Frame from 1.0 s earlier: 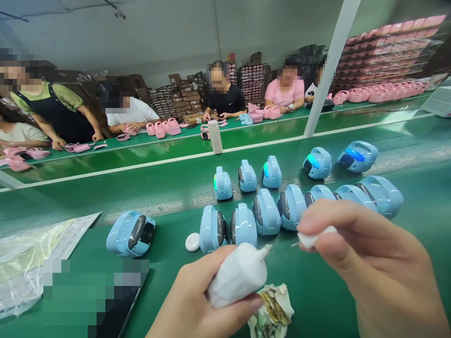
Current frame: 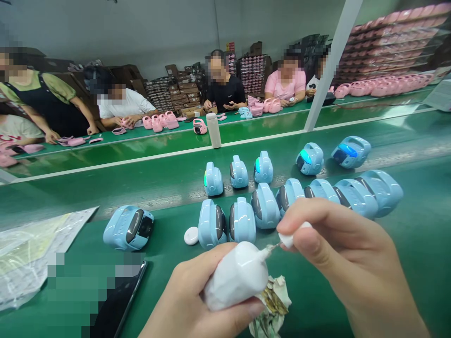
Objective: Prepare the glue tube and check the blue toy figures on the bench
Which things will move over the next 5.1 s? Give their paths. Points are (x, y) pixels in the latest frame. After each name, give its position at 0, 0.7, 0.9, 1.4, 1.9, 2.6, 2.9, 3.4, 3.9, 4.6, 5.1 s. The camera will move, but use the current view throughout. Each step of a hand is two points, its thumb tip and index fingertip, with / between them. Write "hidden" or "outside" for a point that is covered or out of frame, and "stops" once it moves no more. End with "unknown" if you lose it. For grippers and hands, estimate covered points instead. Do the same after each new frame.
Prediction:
white glue tube: (237, 276) (237, 275) (236, 273) (229, 280) (223, 283) (225, 277) (225, 274) (225, 283) (232, 323) outside (228, 330)
small white glue cap with pin: (294, 236) (286, 233) (283, 232) (283, 245) (276, 257) (264, 253) (262, 250) (273, 254) (282, 300) (310, 298) (280, 300)
left hand: (271, 299)/(256, 280) (261, 296)/(254, 285) (258, 293)/(250, 285) (258, 304)/(242, 290) (248, 306)/(232, 299) (244, 291)/(222, 290) (247, 289)/(224, 290) (251, 304)/(223, 305) outside outside outside
right hand: (292, 236)/(290, 241) (277, 234)/(274, 241) (274, 233)/(271, 242) (284, 262)/(271, 252) (274, 264)/(279, 267) (259, 257)/(278, 264) (259, 251)/(286, 263) (274, 260)/(270, 263) (284, 301)/(284, 311) (314, 292)/(311, 305) (282, 298)/(277, 308)

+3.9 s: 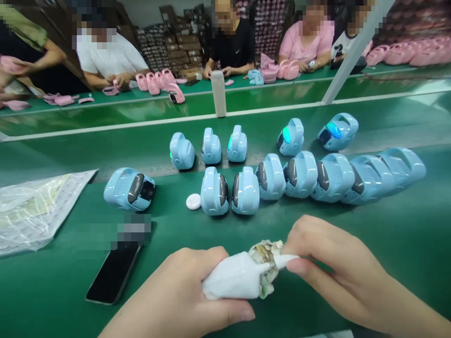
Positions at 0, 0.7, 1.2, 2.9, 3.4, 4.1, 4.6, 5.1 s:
white glue tube: (233, 277) (225, 291) (227, 283) (235, 283) (203, 272) (174, 262) stops
small white glue cap with pin: (285, 261) (309, 260) (281, 260) (269, 274) (221, 250) (192, 234) stops
light blue toy with handle: (182, 152) (182, 152) (182, 152) (182, 152) (182, 152) (182, 152) (182, 152) (104, 168)
light blue toy with handle: (211, 147) (211, 147) (211, 147) (211, 147) (211, 147) (211, 147) (211, 147) (145, 164)
left hand: (248, 309)/(221, 297) (239, 316)/(217, 310) (245, 313)/(222, 306) (269, 314)/(229, 284) unknown
right hand: (291, 262)/(289, 270) (317, 256)/(311, 266) (285, 259)/(279, 267) (275, 279)/(270, 275) unknown

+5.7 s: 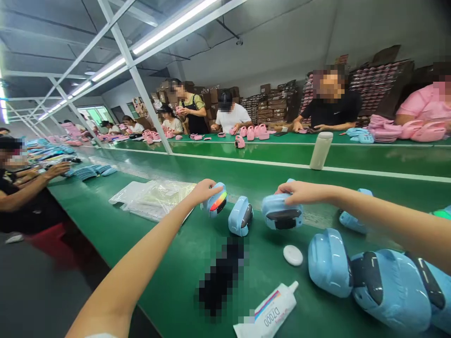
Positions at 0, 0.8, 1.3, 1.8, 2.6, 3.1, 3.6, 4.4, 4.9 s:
light blue toy with handle: (216, 199) (208, 221) (205, 221) (206, 221) (206, 223) (206, 222) (206, 224) (191, 223) (198, 213)
light blue toy with handle: (283, 211) (261, 231) stops
light blue toy with handle: (291, 198) (291, 198) (276, 191) (272, 192) (264, 192) (260, 192) (255, 192) (231, 186) (213, 221)
left hand: (222, 189)/(212, 194) (211, 212)/(207, 207) (210, 212)/(207, 205) (209, 214)/(207, 206) (209, 214)/(207, 207) (209, 213)/(207, 207) (207, 214)/(207, 208) (185, 216)/(184, 214) (195, 208)/(192, 205)
right hand: (288, 205)/(279, 203) (293, 178)/(290, 172) (274, 181)/(276, 182) (271, 185)/(274, 183) (265, 186)/(268, 182) unknown

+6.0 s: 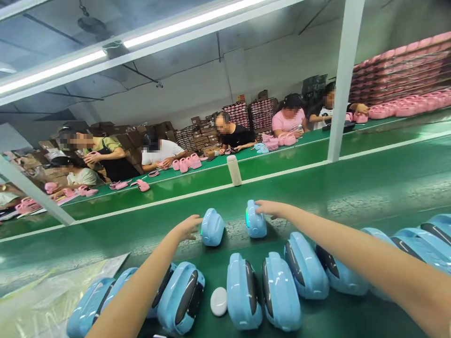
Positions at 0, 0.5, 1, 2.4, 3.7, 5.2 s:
light blue toy with handle: (212, 227) (214, 224) (206, 228) (204, 235) (195, 237) hidden
light blue toy with handle: (256, 220) (255, 219) (254, 218) (238, 225) (230, 229) (168, 249)
left hand: (210, 220)/(203, 218) (211, 219)/(206, 222) (203, 223)/(201, 226) (207, 234)/(203, 222) (200, 233)/(196, 228) unknown

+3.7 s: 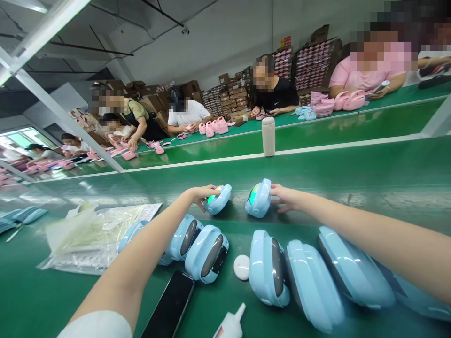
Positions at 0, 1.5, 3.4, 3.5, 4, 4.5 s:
light blue toy with handle: (218, 199) hidden (76, 333) stops
light blue toy with handle: (259, 199) (211, 198) (127, 318) stops
right hand: (263, 194)/(266, 188) (202, 186)/(199, 187) (230, 309)/(230, 298) (266, 293)/(263, 259) outside (240, 272)/(233, 267)

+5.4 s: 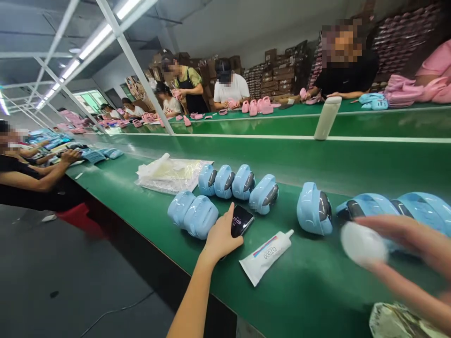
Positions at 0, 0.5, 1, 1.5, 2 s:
left hand: (239, 237)/(231, 203) (242, 232)/(228, 202) (250, 218)/(238, 202) (383, 290)/(390, 304) (374, 288)/(370, 295)

